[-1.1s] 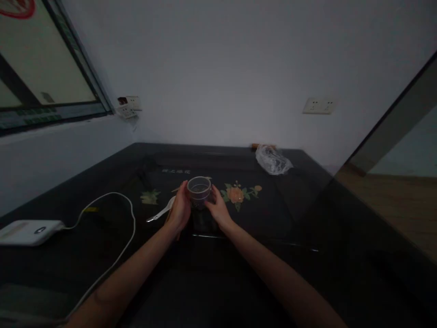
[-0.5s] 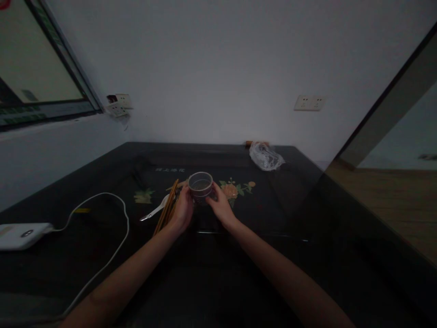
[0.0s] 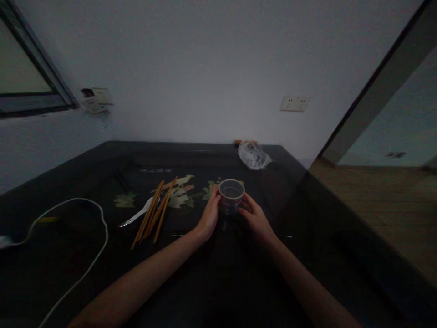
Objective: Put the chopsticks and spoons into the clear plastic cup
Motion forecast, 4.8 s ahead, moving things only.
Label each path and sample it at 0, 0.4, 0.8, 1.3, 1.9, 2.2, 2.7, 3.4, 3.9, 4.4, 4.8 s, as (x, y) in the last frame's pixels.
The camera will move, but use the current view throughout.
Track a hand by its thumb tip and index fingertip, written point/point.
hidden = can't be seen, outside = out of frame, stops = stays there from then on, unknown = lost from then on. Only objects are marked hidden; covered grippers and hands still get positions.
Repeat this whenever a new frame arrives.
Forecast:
shiny metal spoon: (129, 221) (129, 221) (129, 221) hidden hidden hidden (168, 203) (224, 243) (240, 226) (242, 231) (242, 233)
white ceramic spoon: (146, 207) (146, 207) (146, 207) (146, 207) hidden hidden hidden hidden hidden (232, 222) (226, 221)
left hand: (221, 195)/(225, 187) (221, 198)/(225, 188) (208, 199)/(206, 183) (143, 207)/(139, 208) (151, 210)/(144, 212) (148, 210)/(144, 213) (161, 220)/(163, 221) (208, 253)/(213, 247) (229, 230)/(232, 225) (224, 231)/(229, 222) (224, 247)/(230, 242)
right hand: (237, 208)/(237, 190) (237, 211)/(239, 193) (248, 219)/(247, 213) (167, 223)/(168, 214) (144, 212)/(146, 212) (140, 214)/(142, 213) (147, 231)/(149, 222) (204, 291)/(207, 258) (227, 251)/(224, 237) (228, 255)/(222, 242) (230, 259)/(226, 270)

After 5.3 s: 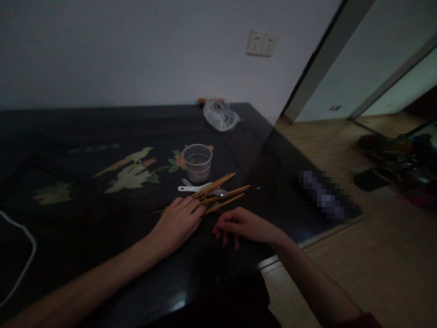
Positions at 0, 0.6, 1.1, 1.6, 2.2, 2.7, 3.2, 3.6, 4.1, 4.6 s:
pair of wooden chopsticks: hidden hidden (202, 191) (203, 190) (202, 191) (209, 185) (206, 192) (206, 195) (209, 121) (195, 106)
shiny metal spoon: (215, 195) (198, 198) stops
left hand: (199, 216)/(204, 213) (196, 210)/(199, 207) (178, 198)/(177, 199) (185, 202)/(182, 204) (184, 204)/(186, 206) (190, 209)/(193, 211) (199, 212)/(200, 218) (201, 216)/(197, 223) (204, 153)/(207, 153) (200, 127)/(202, 127)
right hand: (215, 227)/(214, 236) (228, 196)/(228, 205) (225, 176)/(222, 172) (226, 180)/(221, 177) (228, 177)/(226, 178) (216, 177)/(214, 174) (212, 175)/(211, 176) (212, 177)/(210, 178) (202, 117)/(202, 119) (186, 99)/(189, 101)

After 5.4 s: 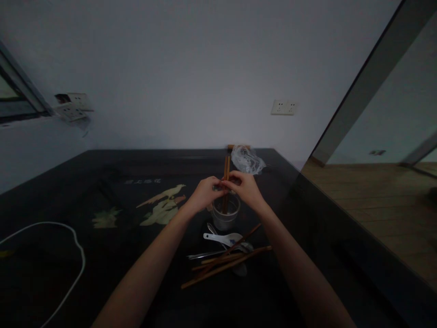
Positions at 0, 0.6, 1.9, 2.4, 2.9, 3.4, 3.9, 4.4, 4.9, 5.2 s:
pair of wooden chopsticks: (222, 268) (222, 268) (222, 268) (222, 268) (235, 262) (246, 258) (230, 265) (243, 252) (243, 252) (234, 243)
left hand: (227, 192)/(226, 191) (224, 193)/(223, 187) (214, 202)/(221, 202) (203, 182)/(206, 182) (252, 260)/(251, 260) (245, 238)/(243, 238) (244, 247)/(244, 249) (246, 251)/(244, 248) (251, 249)/(245, 248) (246, 237)/(239, 240)
right hand: (223, 182)/(223, 183) (222, 183)/(222, 183) (222, 186)/(223, 184) (238, 181)/(241, 179) (256, 238)/(255, 239) (267, 250)/(263, 245) (261, 248)/(259, 250) (266, 243)/(264, 244) (265, 239)/(267, 239) (276, 219)/(274, 220)

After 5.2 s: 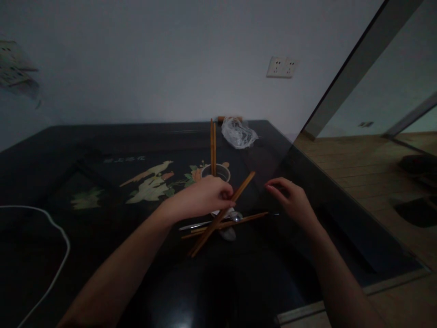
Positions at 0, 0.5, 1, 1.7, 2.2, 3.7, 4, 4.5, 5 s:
pair of wooden chopsticks: (223, 212) (158, 108) (207, 150) stops
pair of wooden chopsticks: (225, 225) (225, 225) (225, 225) (225, 225) (225, 225) (231, 223) (230, 226) (232, 225) (232, 215)
left hand: (234, 205)/(228, 209) (176, 121)/(172, 117) (209, 150)/(209, 150) (208, 153)/(207, 154) (209, 155)/(206, 148) (202, 232)/(205, 228) (204, 231)/(205, 229) (205, 236)/(199, 236) (208, 239)/(199, 240)
right hand: (266, 188)/(264, 188) (247, 209)/(244, 208) (245, 212)/(240, 211) (245, 213)/(240, 212) (247, 212)/(241, 210) (264, 221)/(260, 216) (261, 222)/(258, 221) (262, 223)/(259, 219) (249, 202)/(245, 198)

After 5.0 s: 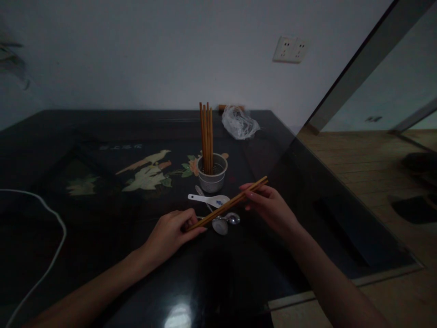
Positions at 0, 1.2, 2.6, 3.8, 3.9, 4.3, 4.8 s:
pair of wooden chopsticks: (227, 206) (236, 197) (214, 140) (215, 140) stops
left hand: (203, 228)/(193, 229) (205, 224)/(205, 226) (207, 232)/(213, 229) (206, 230)/(213, 230) (207, 230)/(213, 229) (207, 232)/(213, 229) (203, 221)/(210, 217)
right hand: (245, 194)/(242, 189) (253, 184)/(251, 180) (210, 137)/(213, 136) (212, 141)/(213, 138) (212, 143)/(214, 138) (239, 167)/(241, 160) (235, 227)/(230, 212)

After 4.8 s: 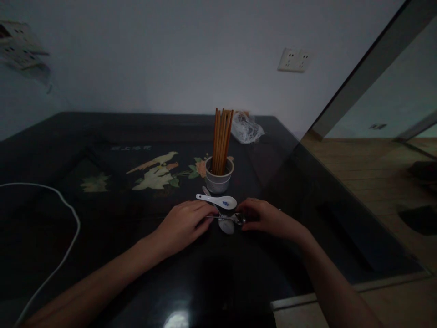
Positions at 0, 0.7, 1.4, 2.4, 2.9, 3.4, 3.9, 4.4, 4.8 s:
shiny metal spoon: (223, 217) (230, 219) (191, 168) (213, 145) (214, 152) (215, 153) (216, 152) (210, 151) (210, 151)
left hand: (212, 218)/(218, 216) (222, 218)/(223, 219) (198, 169)/(195, 171) (213, 137)/(210, 135) (214, 146)/(213, 147) (214, 145)/(214, 148) (215, 146)/(214, 148) (208, 149)/(206, 139) (200, 148)/(199, 138)
right hand: (242, 226)/(236, 212) (242, 225)/(238, 219) (238, 218)/(234, 210) (241, 219)/(233, 212) stops

